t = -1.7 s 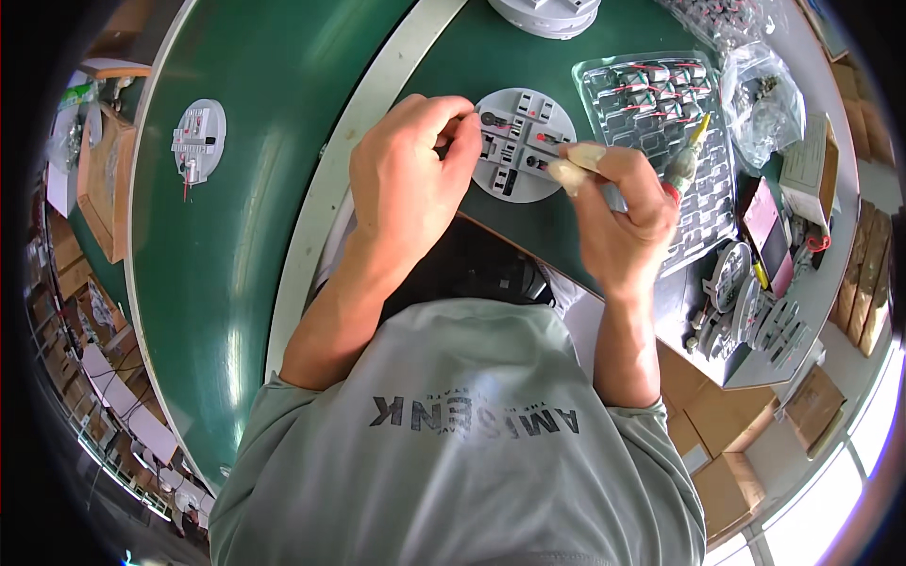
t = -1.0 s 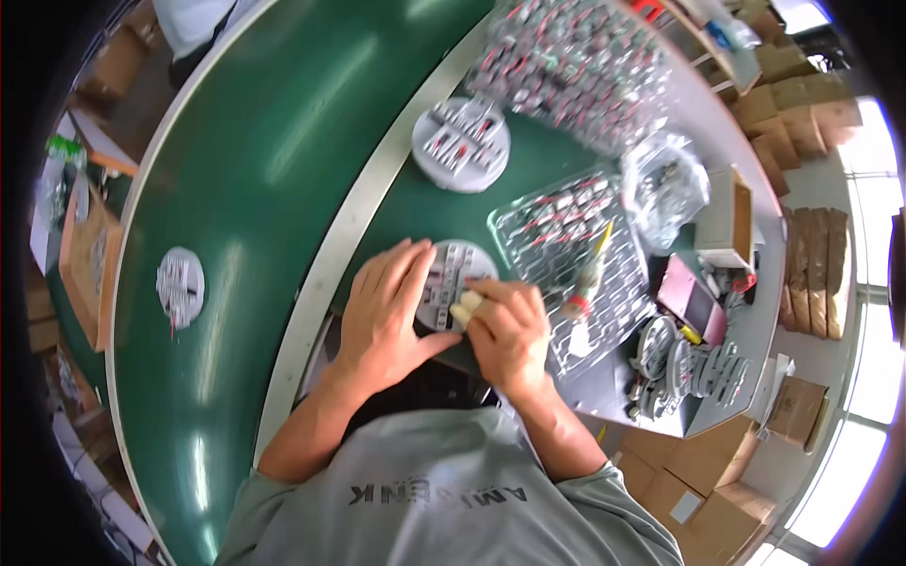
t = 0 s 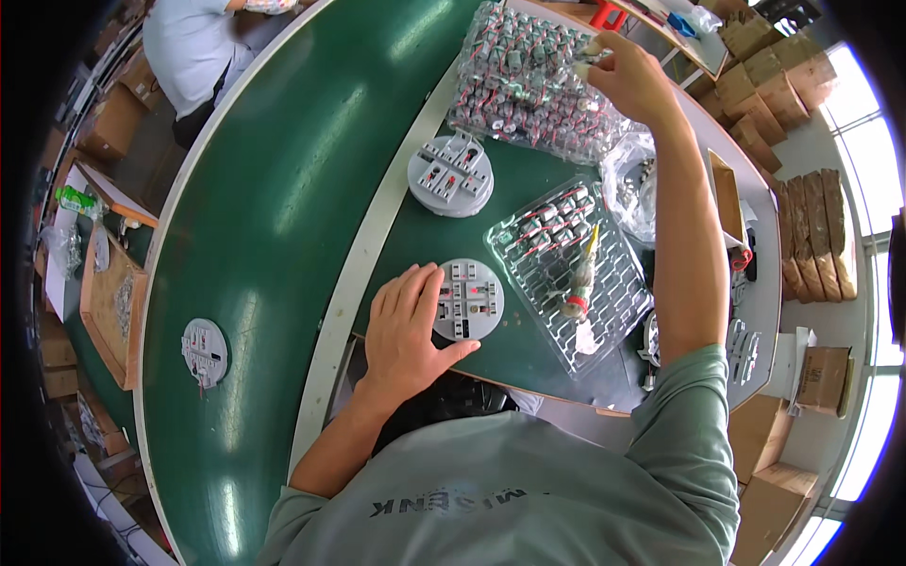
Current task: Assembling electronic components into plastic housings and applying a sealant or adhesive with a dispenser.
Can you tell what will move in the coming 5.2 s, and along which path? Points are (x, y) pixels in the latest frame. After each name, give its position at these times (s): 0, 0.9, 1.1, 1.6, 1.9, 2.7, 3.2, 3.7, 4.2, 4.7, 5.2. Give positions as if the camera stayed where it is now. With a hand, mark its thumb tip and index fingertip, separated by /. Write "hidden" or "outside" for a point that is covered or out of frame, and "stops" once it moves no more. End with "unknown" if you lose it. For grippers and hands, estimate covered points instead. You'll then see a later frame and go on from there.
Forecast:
round grey plastic housing: (464, 300) (459, 295) (459, 295) (459, 295) (459, 295) (463, 289) (466, 292) (453, 287) (454, 262) (457, 281) (460, 284)
glue tube with yellow nozzle: (583, 280) (583, 280) (583, 280) (583, 280) (583, 280) (583, 280) (583, 280) (601, 264) (455, 291) (518, 281) (568, 260)
small motor with wires: (583, 59) (591, 119) (483, 336) (463, 338) (473, 334) (442, 308) (437, 302) stops
left hand: (470, 342)/(438, 270) (465, 337)/(431, 267) (438, 336)/(454, 293) (434, 332)/(462, 291) (469, 384)/(426, 295) (459, 333)/(438, 256) (458, 332)/(434, 259) (445, 330)/(421, 258) (453, 322)/(426, 253) (451, 321)/(426, 253) (452, 325)/(430, 262)
right hand: (582, 73)/(590, 57) (619, 126)/(608, 101) (540, 326)/(504, 314) (467, 353)/(476, 326) (475, 350)/(489, 321) (460, 309)/(453, 301) (529, 284)/(542, 253) (583, 276)/(604, 260) (435, 307)/(442, 277) (482, 287)/(500, 253) (524, 275)/(544, 246)

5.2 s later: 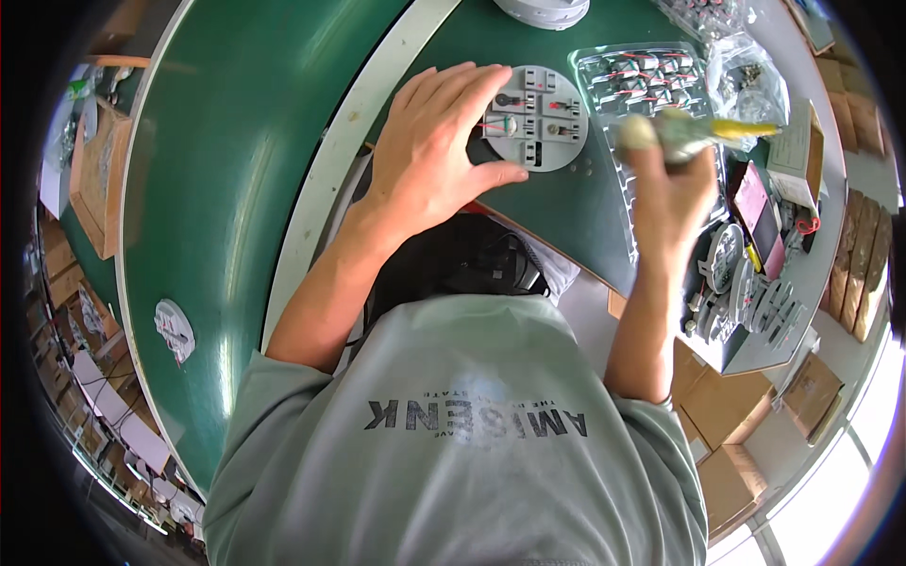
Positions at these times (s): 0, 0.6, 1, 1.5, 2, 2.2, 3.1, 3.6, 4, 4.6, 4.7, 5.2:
round grey plastic housing: (535, 119) (536, 119) (532, 122) (537, 122) (547, 126) (543, 127) (522, 175) (511, 158) (495, 152) stops
left hand: (512, 168)/(509, 78) (524, 174)/(521, 70) (515, 175)/(508, 65) (517, 175)/(516, 71) (527, 178)/(526, 84) (507, 206)/(538, 135) (492, 190)/(487, 159) (482, 112)/(479, 137) (473, 111)/(470, 136) (466, 112)/(461, 140) (465, 114)/(458, 142) (460, 117)/(454, 147)
right hand: (623, 131)/(649, 109) (562, 138)/(560, 122) (554, 146)/(555, 133) (564, 140)/(561, 124) (764, 87)/(758, 79) (722, 62)/(729, 60) (734, 62)/(740, 64) (746, 66)/(745, 60) (743, 61)/(745, 64) (731, 58)/(737, 65) stops

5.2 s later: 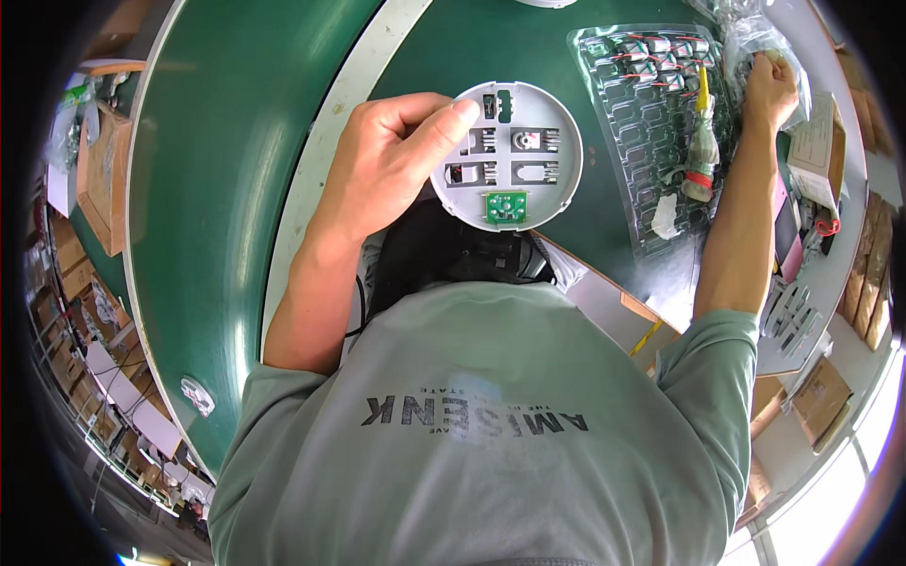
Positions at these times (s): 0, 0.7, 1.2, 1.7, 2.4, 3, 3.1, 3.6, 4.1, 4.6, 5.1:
round grey plastic housing: (505, 156) (461, 113) (166, 154) stops
round grey plastic housing: hidden hidden outside outside (488, 94) (490, 94) (494, 94) (497, 93) (497, 89) (501, 88) (500, 71)
glue tube with yellow nozzle: (702, 144) (702, 144) (702, 144) (702, 144) (702, 144) (702, 144) (702, 144) (702, 144) (727, 150) (732, 158) (736, 165)
small motor with wires: hidden hidden hidden hidden hidden hidden hidden hidden hidden (691, 98) (565, 163)
left hand: (472, 110)/(466, 140) (386, 94)/(398, 109) (244, 91)/(239, 49) outside (435, 87)/(431, 63) (491, 159)/(453, 46) (488, 158)/(451, 46) (485, 160)/(453, 48) (485, 154)/(450, 43) (497, 151)/(454, 43) (502, 139)/(447, 32)
right hand: (758, 52)/(763, 53) (761, 60)/(765, 62) (764, 64)/(763, 64) (756, 58)/(754, 58) (775, 61)/(778, 65) (516, 124)/(510, 104) (515, 132)/(510, 109) (602, 128)/(641, 87) (711, 146)/(740, 121) (683, 105)/(695, 81) (557, 180)/(570, 151)

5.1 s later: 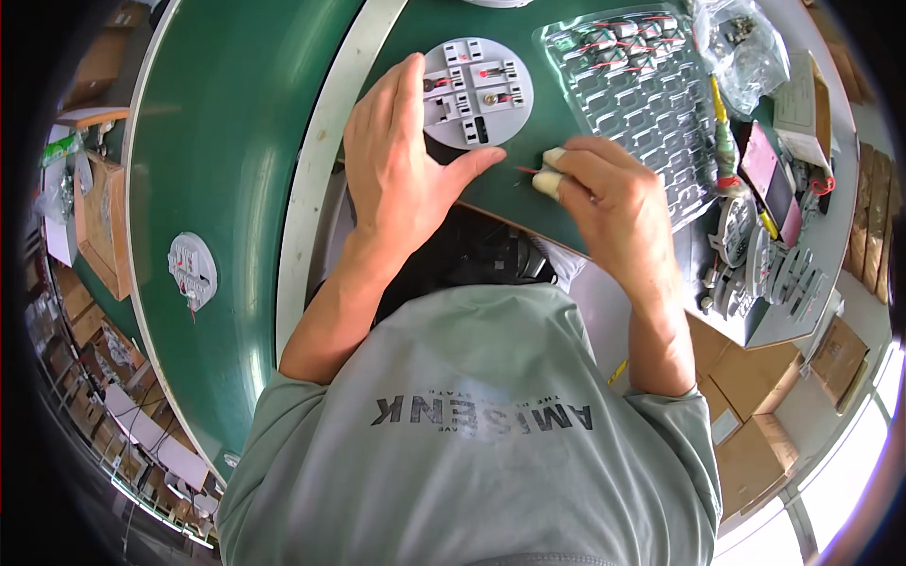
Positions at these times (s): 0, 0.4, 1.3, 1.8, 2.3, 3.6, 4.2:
round grey plastic housing: (476, 93) (470, 107) (473, 97) (468, 100) (463, 100) (458, 74) (440, 68)
glue tube with yellow nozzle: (725, 147) (725, 147) (725, 147) (706, 123) (501, 83) (616, 87) (547, 49)
small motor with wires: (552, 171) (555, 174) (446, 138) (393, 70) stops
left hand: (487, 156)/(419, 60) (466, 168)/(415, 61) (477, 164)/(435, 62) (474, 162)/(434, 50) (478, 155)/(435, 52) (465, 132)/(430, 35) (450, 122)/(412, 32)
right hand: (546, 192)/(555, 161) (557, 188)/(554, 157) (483, 143)/(459, 127) (691, 121)/(713, 98) (526, 109)/(542, 59) (603, 67)/(626, 52) (480, 76)/(473, 59)

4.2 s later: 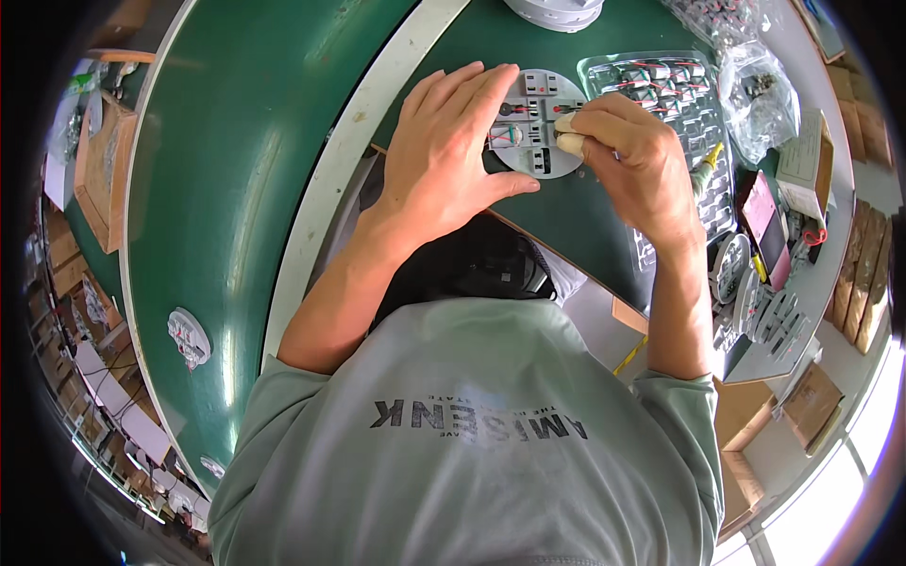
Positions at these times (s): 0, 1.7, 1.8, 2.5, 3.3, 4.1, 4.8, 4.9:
round grey plastic housing: (538, 123) (529, 107) (533, 107) (495, 149) (499, 122) (488, 123) stops
left hand: (521, 178)/(514, 68) (514, 162)/(509, 59) (515, 163)/(510, 59) (485, 203)/(495, 146) (488, 83)/(463, 121) (477, 85)/(458, 118) stops
right hand: (573, 142)/(571, 121) (600, 119)/(616, 95) (641, 111)/(655, 90) (719, 47)/(726, 48) (738, 47)/(743, 48) stops

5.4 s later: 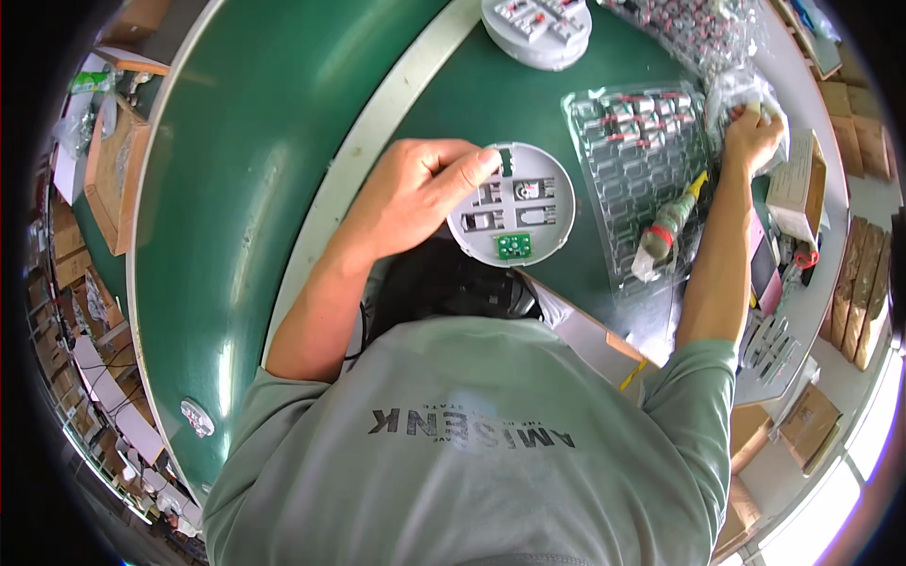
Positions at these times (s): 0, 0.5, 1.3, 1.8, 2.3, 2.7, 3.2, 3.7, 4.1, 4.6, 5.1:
round grey plastic housing: (511, 204) (184, 144) stops
round grey plastic housing: (537, 21) (537, 21) (517, 48) (504, 165) (523, 176) (517, 174) (517, 174) (516, 176) (529, 165) (530, 162) (532, 158)
small motor with wires: hidden hidden hidden hidden hidden hidden hidden hidden hidden outside (594, 118)
left hand: (492, 159)/(483, 173) (304, 88)/(288, 59) outside (464, 160)/(450, 130) (518, 230)/(505, 138) (542, 242)/(535, 230) (531, 255)/(532, 257) (509, 236)/(502, 140) (526, 222)/(509, 131) unknown
right hand: (754, 104)/(755, 108) (745, 112)/(744, 116) (748, 111)/(747, 114) (753, 111)/(758, 111) (551, 194)/(554, 168) (555, 240)/(562, 211) (552, 237)/(558, 223) (529, 223)/(522, 196) outside outside (581, 138)/(586, 92)

